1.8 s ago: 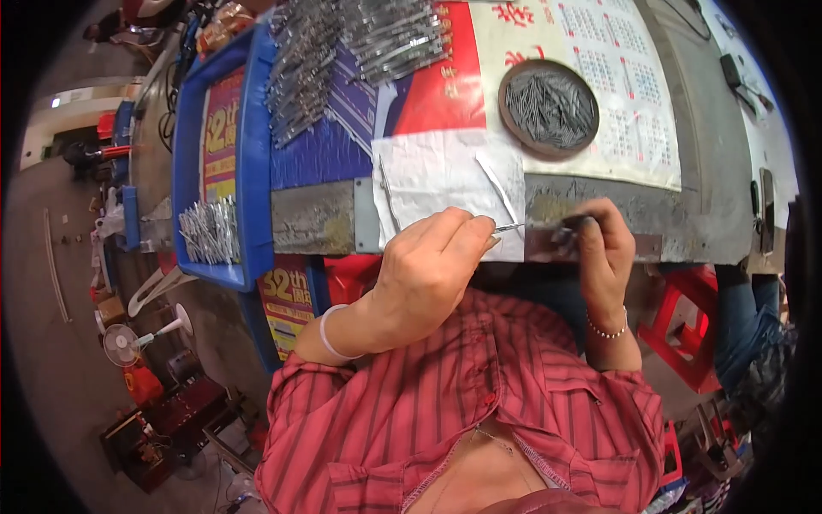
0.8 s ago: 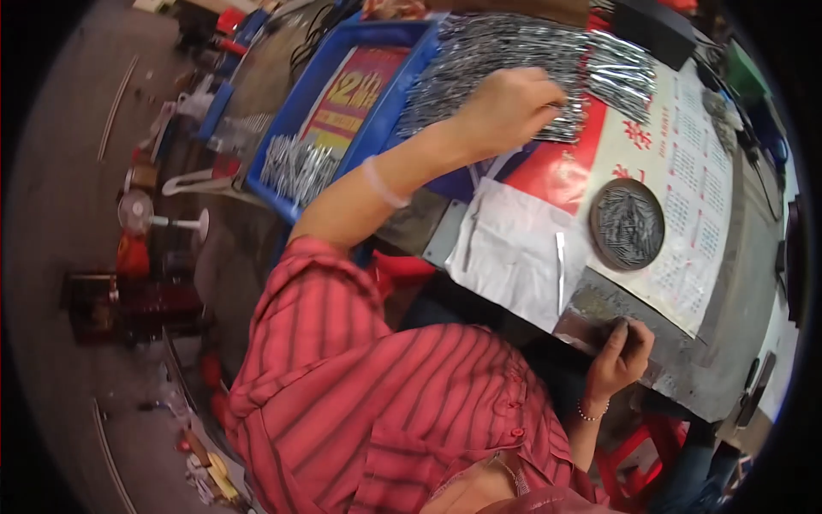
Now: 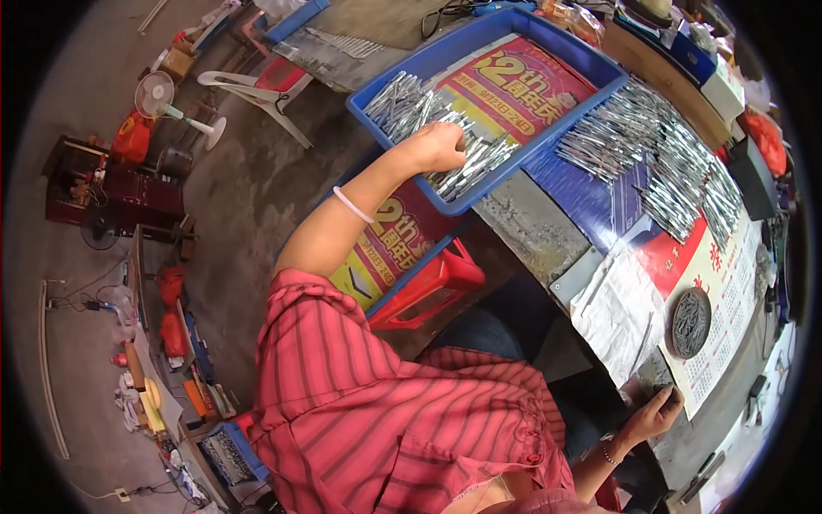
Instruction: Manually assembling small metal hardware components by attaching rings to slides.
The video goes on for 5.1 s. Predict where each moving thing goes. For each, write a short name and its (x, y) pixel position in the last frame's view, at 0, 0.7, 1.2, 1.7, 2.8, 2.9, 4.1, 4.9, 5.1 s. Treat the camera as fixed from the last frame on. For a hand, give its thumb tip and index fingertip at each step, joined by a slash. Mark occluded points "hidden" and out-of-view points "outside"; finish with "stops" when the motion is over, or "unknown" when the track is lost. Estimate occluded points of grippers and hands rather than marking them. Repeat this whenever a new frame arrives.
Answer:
slim silver metal slide: hidden hidden (559, 321) (599, 373) (605, 385) (605, 386) (608, 387) (720, 277) (735, 254)
left hand: (458, 158)/(454, 149) (493, 98)/(486, 95) (554, 320)/(562, 319) (588, 377)/(598, 370) (591, 388)/(599, 381) (591, 388)/(599, 382) (591, 384)/(606, 377) (667, 335)/(676, 330) (731, 251)/(732, 246)
right hand: (672, 389)/(671, 387) (669, 387)/(669, 387) (689, 327)/(697, 326) (699, 336)/(704, 333) (631, 391)/(633, 385) (631, 391)/(632, 386) (619, 390)/(617, 390) (657, 390)/(660, 381) (650, 399)/(655, 397)

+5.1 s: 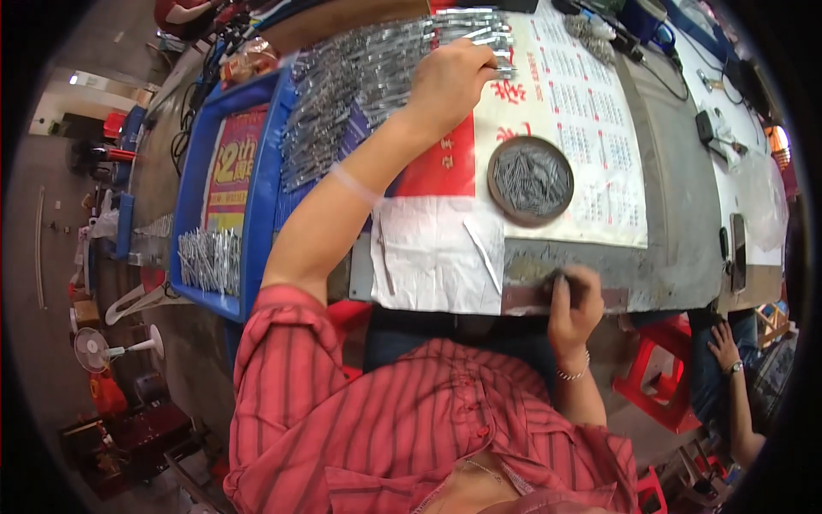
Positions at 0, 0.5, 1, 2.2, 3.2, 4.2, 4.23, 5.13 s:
slim silver metal slide: hidden hidden hidden (176, 295) (453, 328) (446, 350) (447, 350) (451, 355)
left hand: (493, 72)/(491, 66) (382, 123)/(379, 113) (253, 265)/(249, 258) (169, 294)/(171, 285) (440, 341)/(447, 326) (437, 358)/(438, 345) stops
right hand: (558, 280)/(562, 274) (560, 266)/(564, 262) (565, 248)/(565, 245) (532, 166)/(540, 154) (490, 296)/(489, 293) (474, 353)/(468, 334) (473, 353)/(469, 333) (474, 357)/(472, 342)

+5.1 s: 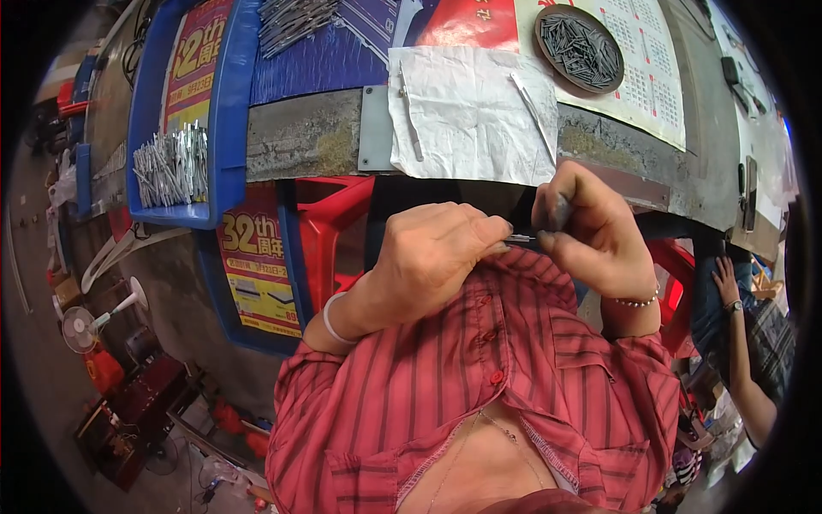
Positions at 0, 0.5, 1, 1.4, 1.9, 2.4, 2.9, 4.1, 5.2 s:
slim silver metal slide: (518, 239) (516, 226) (525, 217) (540, 194) outside hidden hidden hidden hidden
slim silver metal slide: hidden hidden hidden hidden hidden hidden hidden (443, 207) (529, 217)
left hand: (495, 244)/(499, 227) (491, 241)/(495, 222) (501, 230)/(506, 209) (516, 208)/(525, 189) outside outside (213, 148)/(211, 146) (434, 221)/(454, 191) (510, 232)/(513, 215)
right hand: (549, 241)/(550, 220) (538, 224)/(543, 220) (542, 213)/(550, 215) (556, 189)/(559, 196) (609, 166)/(616, 158) (615, 156)/(616, 149) (630, 139)/(627, 136) (595, 51)/(595, 49) (572, 184)/(564, 169)

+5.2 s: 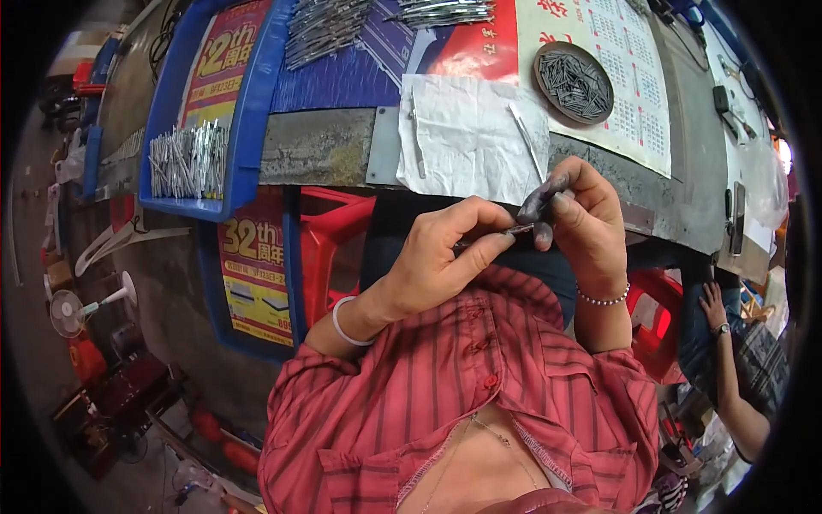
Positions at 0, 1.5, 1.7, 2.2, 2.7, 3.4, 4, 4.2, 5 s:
slim silver metal slide: (518, 229) (507, 244) (507, 243) (505, 233) (505, 222) (505, 206) (482, 5) outside hidden
left hand: (500, 242)/(504, 227) (486, 246)/(491, 234) (484, 249)/(489, 237) (481, 244)/(485, 225) (479, 235)/(485, 215) (480, 223)/(486, 201) (459, 12)/(460, 3) outside (407, 10)/(407, 2)
right hand: (557, 198)/(551, 186) (538, 246)/(538, 222) (527, 249)/(529, 229) (520, 230)/(530, 230) (518, 219)/(529, 225) (519, 200)/(526, 210) (582, 94)/(587, 86) (588, 89)/(589, 85) (616, 73)/(612, 67)

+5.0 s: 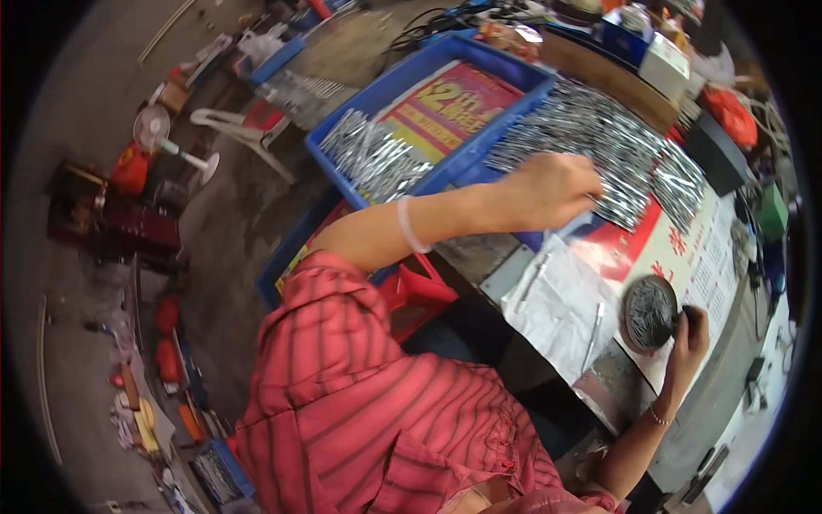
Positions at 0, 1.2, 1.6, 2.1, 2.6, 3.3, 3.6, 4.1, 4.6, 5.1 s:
slim silver metal slide: hidden hidden hidden hidden (546, 378) (542, 381) (541, 377) (542, 375) (546, 371) (573, 365)
left hand: (592, 200)/(595, 193) (476, 169)/(466, 160) (459, 111)/(454, 109) (471, 266)/(472, 260) (531, 378)/(540, 372) (523, 382)/(531, 375) (528, 379)/(532, 371) (526, 376)/(531, 365) (526, 372)/(533, 364) (550, 366)/(560, 358)
right hand: (685, 320)/(686, 314) (600, 329)/(601, 334) (592, 326)/(594, 329) (592, 334)/(595, 338) (576, 382)/(578, 381) (574, 381)/(571, 377) (569, 373)/(569, 372) (563, 379)/(559, 378) (563, 372)/(557, 375) (589, 367)/(582, 364)

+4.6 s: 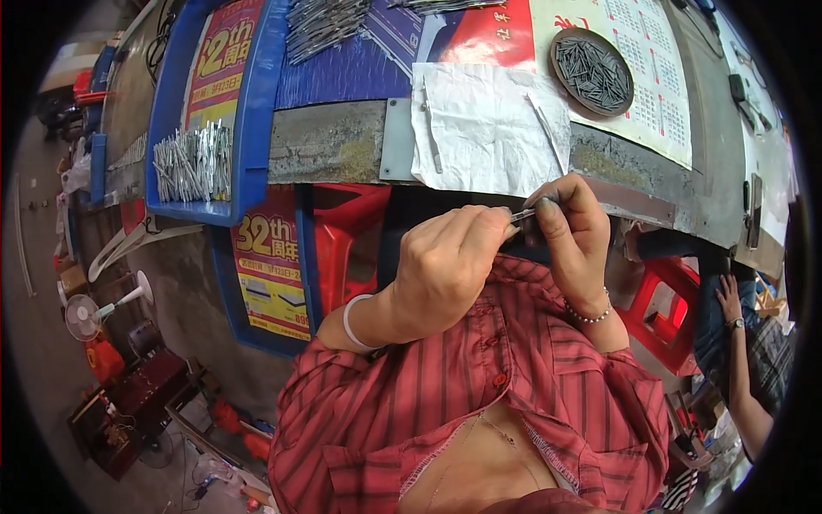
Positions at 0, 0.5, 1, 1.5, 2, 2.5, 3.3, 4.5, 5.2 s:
slim silver metal slide: (521, 215) (548, 184) outside hidden hidden hidden hidden hidden hidden
slim silver metal slide: hidden hidden hidden hidden hidden hidden hidden (364, 115) (356, 142)
left hand: (500, 231)/(500, 219) (522, 204)/(526, 190) outside outside (216, 147)/(214, 142) (231, 118)/(235, 108) (295, 84)/(284, 86) (360, 125)/(342, 113) (366, 152)/(364, 140)
right hand: (543, 203)/(538, 209) (569, 175)/(558, 175) (608, 185)/(621, 179) (604, 180)/(617, 176) (633, 168)/(635, 163) (642, 154)/(644, 151) (639, 155)/(643, 151) (623, 154)/(625, 148) (601, 77)/(607, 70)

